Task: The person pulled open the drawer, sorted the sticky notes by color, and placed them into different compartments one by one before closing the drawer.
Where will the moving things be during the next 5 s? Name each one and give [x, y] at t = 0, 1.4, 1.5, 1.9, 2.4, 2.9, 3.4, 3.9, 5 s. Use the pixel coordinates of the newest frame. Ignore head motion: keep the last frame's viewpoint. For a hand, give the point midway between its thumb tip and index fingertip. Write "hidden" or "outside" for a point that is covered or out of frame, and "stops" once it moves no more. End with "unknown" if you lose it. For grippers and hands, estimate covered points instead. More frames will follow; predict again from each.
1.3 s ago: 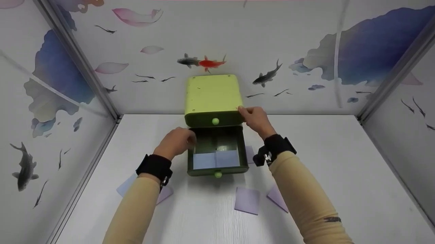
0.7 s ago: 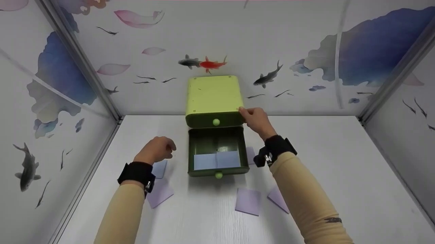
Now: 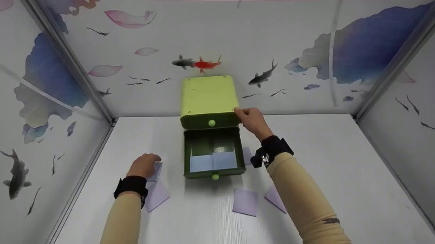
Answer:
blue sticky note pad: [155, 172] [156, 175] [156, 174] [157, 171] [158, 166] [159, 158] [158, 150] [167, 145] [196, 151]
left hand: [161, 165] [161, 170] [161, 168] [162, 162] [163, 156] [166, 149] [165, 140] [175, 136] [206, 142]

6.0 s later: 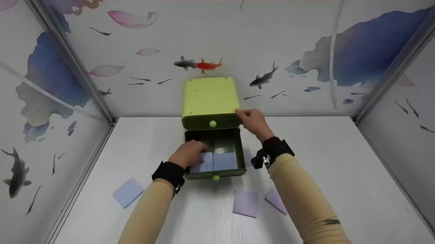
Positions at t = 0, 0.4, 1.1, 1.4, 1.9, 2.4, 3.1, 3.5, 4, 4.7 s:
left hand: [209, 157] [205, 160] [206, 159] [206, 158] [204, 152] [202, 147] [177, 155] [157, 161] [138, 178] [135, 184]

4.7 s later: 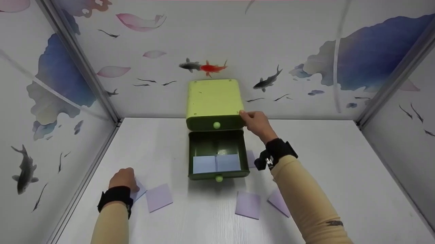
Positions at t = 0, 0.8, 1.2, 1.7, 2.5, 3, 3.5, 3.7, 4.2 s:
blue sticky note pad: [137, 190] [137, 190] [138, 188] [140, 184] [144, 177] [150, 171] [155, 163] [160, 161] [170, 156]
left hand: [138, 184] [140, 183] [140, 179] [143, 172] [150, 164] [156, 158] [164, 151] [168, 149] [179, 144]

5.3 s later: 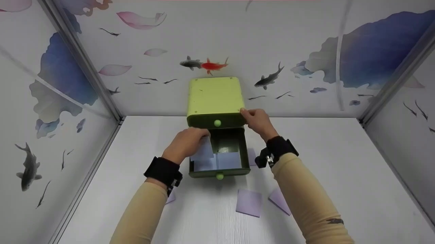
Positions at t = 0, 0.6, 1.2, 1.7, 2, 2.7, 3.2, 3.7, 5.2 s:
blue sticky note pad: [202, 149] [206, 160] [209, 161] [208, 162] [208, 162] stops
left hand: [210, 140] [215, 150] [214, 153] [214, 156] [213, 157] [214, 149] [202, 134] [194, 109] [196, 108]
right hand: [244, 116] [244, 116] [243, 115] [244, 114] [244, 114] [244, 114] [244, 114] [244, 115] [255, 170]

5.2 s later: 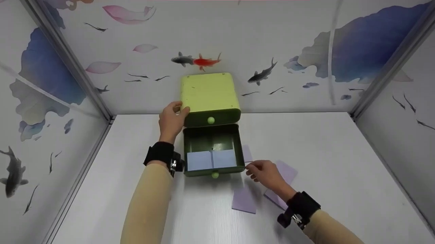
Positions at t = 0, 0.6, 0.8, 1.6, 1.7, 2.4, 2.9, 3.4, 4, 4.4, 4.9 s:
green drawer with round knob: [213, 150] [213, 150] [213, 150] [214, 150] [213, 149] [212, 141] [211, 135] [212, 130] stops
left hand: [190, 106] [189, 106] [190, 106] [189, 105] [189, 105] [188, 106] [188, 106] [189, 107] [189, 109] [189, 109] [185, 119]
right hand: [250, 166] [237, 183] [224, 186] [215, 178] [214, 176] [214, 158] [213, 145] [213, 138] [215, 139] [224, 146] [220, 151]

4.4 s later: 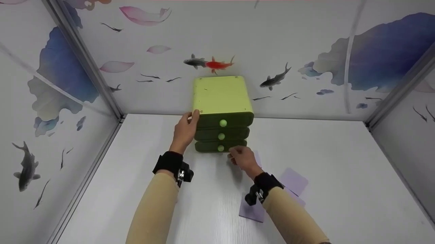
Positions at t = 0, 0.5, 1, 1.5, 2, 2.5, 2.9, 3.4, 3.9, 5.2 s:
green drawer with round knob: [220, 146] [220, 146] [221, 145] [220, 144] [220, 145] [220, 148] [220, 151] [220, 154] [221, 158] [223, 166]
left hand: [199, 112] [195, 122] [198, 126] stops
right hand: [233, 151] [228, 156] [224, 153] [222, 152] [223, 154] [223, 158] [223, 162] [222, 167] [223, 176] [224, 191]

